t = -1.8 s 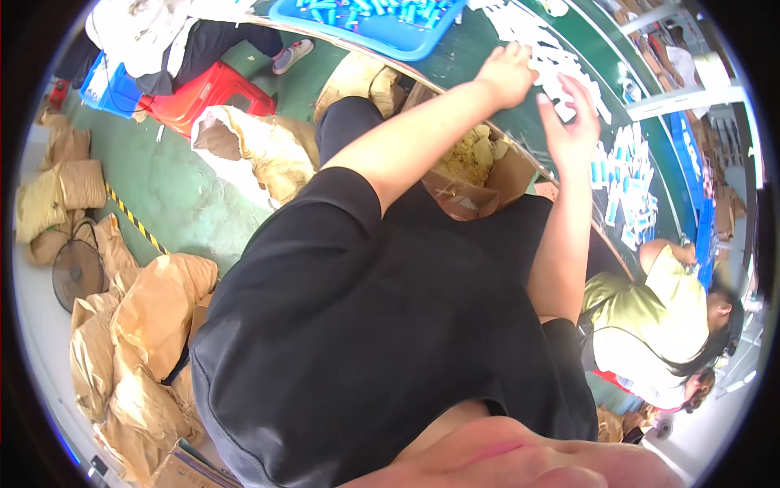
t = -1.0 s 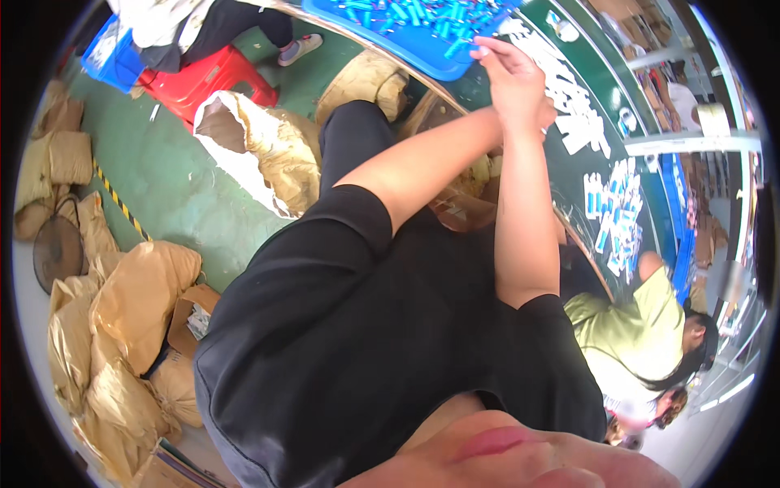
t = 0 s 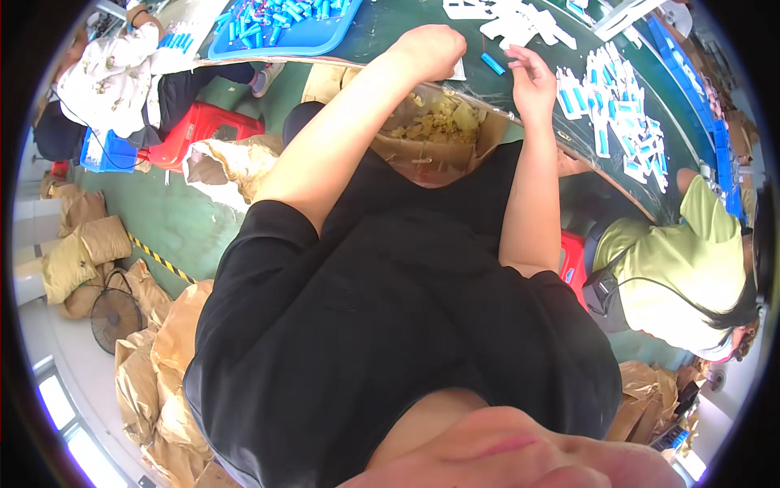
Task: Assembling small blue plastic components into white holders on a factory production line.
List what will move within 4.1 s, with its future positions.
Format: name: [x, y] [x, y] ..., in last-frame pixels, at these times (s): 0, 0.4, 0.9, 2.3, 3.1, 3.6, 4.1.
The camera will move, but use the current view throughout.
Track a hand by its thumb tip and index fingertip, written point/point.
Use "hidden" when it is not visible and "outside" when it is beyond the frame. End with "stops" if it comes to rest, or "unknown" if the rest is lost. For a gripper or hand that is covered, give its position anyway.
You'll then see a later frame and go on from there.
blue cylindrical battery with wire: [492, 63] [479, 60] [485, 61] [455, 67] hidden hidden hidden
left hand: [442, 64]/[444, 62] [442, 61]/[446, 55] [446, 56]/[444, 50] [404, 136]/[408, 134] [486, 32]/[480, 20] [469, 56]/[466, 52] [470, 68]/[465, 60]
right hand: [512, 61]/[512, 45] [485, 74]/[485, 54] [479, 70]/[485, 44] [459, 88]/[454, 63] [479, 62]/[483, 34] [291, 34]/[278, 21] [318, 3]/[316, 4]

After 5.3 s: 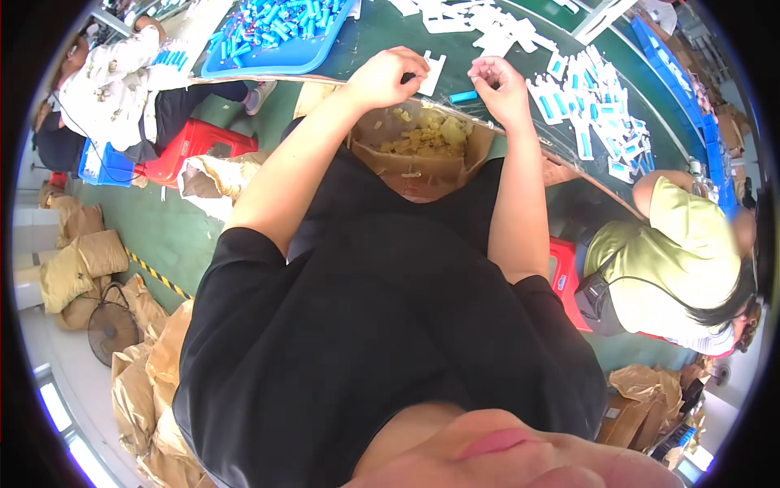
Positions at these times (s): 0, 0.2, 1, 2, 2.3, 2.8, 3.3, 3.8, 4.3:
white plastic holder: [430, 73] [422, 75] [423, 80] [422, 72] [422, 72] [418, 74] [449, 73] [542, 92] hidden
blue cylindrical battery with wire: [463, 96] [463, 96] [463, 96] [455, 81] [454, 80] [420, 73] [448, 77] [544, 97] hidden
small tape backing paper: hidden hidden hidden hidden [422, 50] [397, 36] [405, 71] hidden hidden
left hand: [419, 81]/[424, 76] [406, 78]/[411, 74] [411, 76]/[418, 68] [419, 56]/[412, 51] [416, 55]/[410, 49] [392, 40]/[387, 40] [390, 69]/[395, 71] [393, 141]/[398, 127] [494, 45]/[486, 25]
right hand: [472, 76]/[473, 64] [471, 73]/[478, 56] [483, 67]/[488, 51] [465, 86]/[459, 74] [458, 90]/[462, 75] [442, 92]/[430, 77] [449, 99]/[453, 81] [536, 87]/[536, 76] [507, 94]/[514, 84]

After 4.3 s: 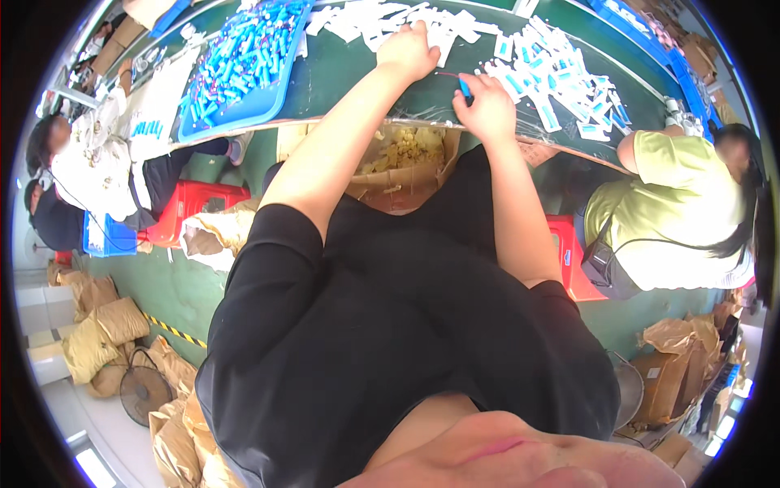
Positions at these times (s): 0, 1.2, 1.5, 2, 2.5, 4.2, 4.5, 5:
blue cylindrical battery with wire: [466, 88] [456, 98] [457, 97] [436, 68] [406, 95] hidden hidden hidden
small tape backing paper: hidden hidden hidden [403, 59] [357, 51] hidden hidden hidden
left hand: [436, 47]/[423, 29] [392, 101]/[392, 100] [396, 98]/[396, 95] [396, 62]/[396, 60] [352, 54]/[354, 53] [387, 165]/[387, 165] [372, 153]/[373, 150] [382, 164]/[375, 154]
right hand: [459, 91]/[464, 79] [452, 104]/[455, 91] [451, 103]/[456, 89] [432, 77]/[433, 59] [410, 108]/[404, 95] [474, 118]/[491, 96] [490, 103]/[549, 86] [528, 100]/[558, 71]

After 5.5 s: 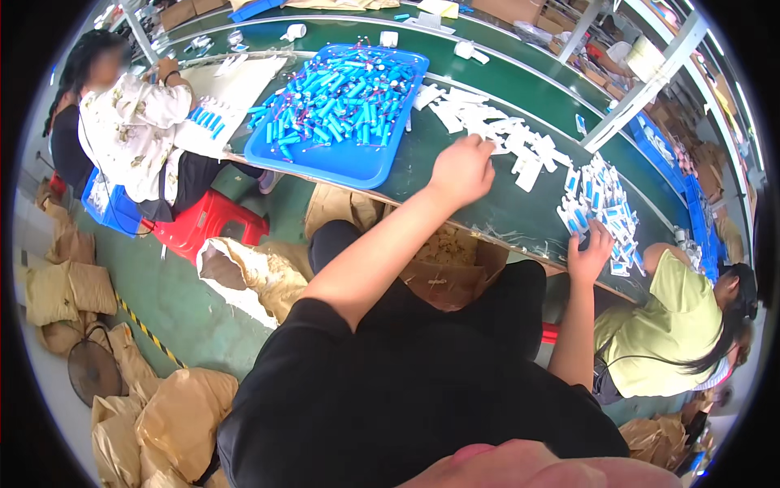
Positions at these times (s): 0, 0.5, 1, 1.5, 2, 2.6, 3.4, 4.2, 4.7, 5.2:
white plastic holder: hidden [498, 158] [493, 169] [488, 181] [482, 193] [479, 201] [476, 194] [477, 195] [485, 196] [584, 197]
blue cylindrical battery with wire: hidden hidden hidden [469, 144] [514, 206] [503, 210] [486, 186] [479, 198] [486, 199] [588, 198]
small tape backing paper: hidden hidden hidden hidden hidden hidden [467, 160] [468, 163] [430, 247] hidden
left hand: [487, 165]/[492, 150] [489, 166]/[484, 151] [494, 184]/[481, 179] [498, 197]/[495, 187] [472, 201]/[473, 200] [468, 192]/[470, 190] [463, 162]/[461, 160] [462, 166]/[459, 164] [427, 242]/[429, 242] [418, 244]/[418, 238]
right hand: [578, 235]/[592, 221] [504, 205]/[504, 184] [372, 133]/[373, 128] [501, 134]/[493, 135] [525, 187]/[521, 184] [522, 195]/[525, 195] [485, 199]/[485, 180] [472, 217]/[479, 198] [476, 210]/[483, 195] [571, 195]/[589, 190]

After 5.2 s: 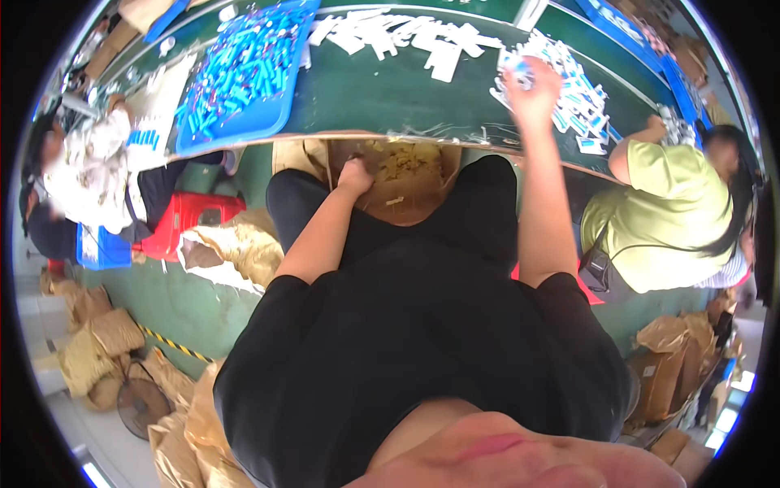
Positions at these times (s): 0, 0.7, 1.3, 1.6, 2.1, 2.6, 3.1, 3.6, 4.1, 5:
white plastic holder: hidden hidden hidden hidden hidden [397, 100] [396, 109] [395, 107] [390, 100] [491, 80]
blue cylindrical battery with wire: hidden hidden hidden [292, 74] [456, 96] [449, 102] [447, 104] [444, 104] [398, 99] [488, 86]
left hand: [370, 169]/[369, 164] [452, 95]/[452, 73] [449, 87]/[437, 72] [435, 79]/[429, 66] [411, 78]/[401, 67] [392, 110]/[390, 106] [384, 110]/[384, 108] [388, 103]/[389, 95] [352, 136]/[355, 136] [423, 161]/[431, 157]
right hand: [503, 72]/[522, 62] [336, 88]/[319, 75] [288, 86]/[283, 79] [296, 57]/[297, 48] [453, 81]/[455, 75] [449, 111]/[436, 91] [451, 112]/[444, 90] [444, 112]/[441, 95] [402, 106]/[395, 91] [474, 97]/[486, 83]

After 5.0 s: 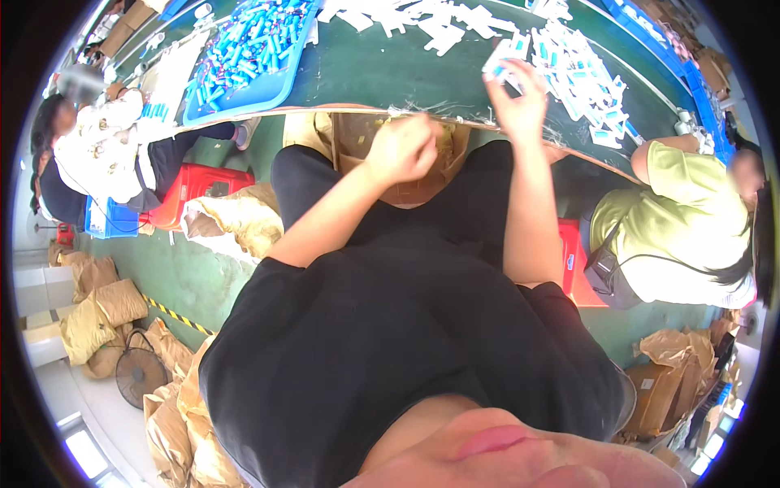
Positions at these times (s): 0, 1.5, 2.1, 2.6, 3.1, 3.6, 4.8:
blue cylindrical battery with wire: hidden [301, 58] [353, 44] [431, 80] [428, 80] [433, 77] [385, 82]
left hand: [428, 139]/[436, 135] [405, 93]/[395, 72] [384, 91]/[385, 83] [375, 81]/[380, 77] [370, 80]/[369, 81] [378, 80]/[385, 73] [372, 135]/[367, 126]
right hand: [486, 78]/[498, 65] [305, 66]/[311, 57] [361, 40]/[353, 39] [435, 62]/[438, 59] [430, 66]/[435, 58] [427, 86]/[429, 62] [386, 97]/[383, 80]

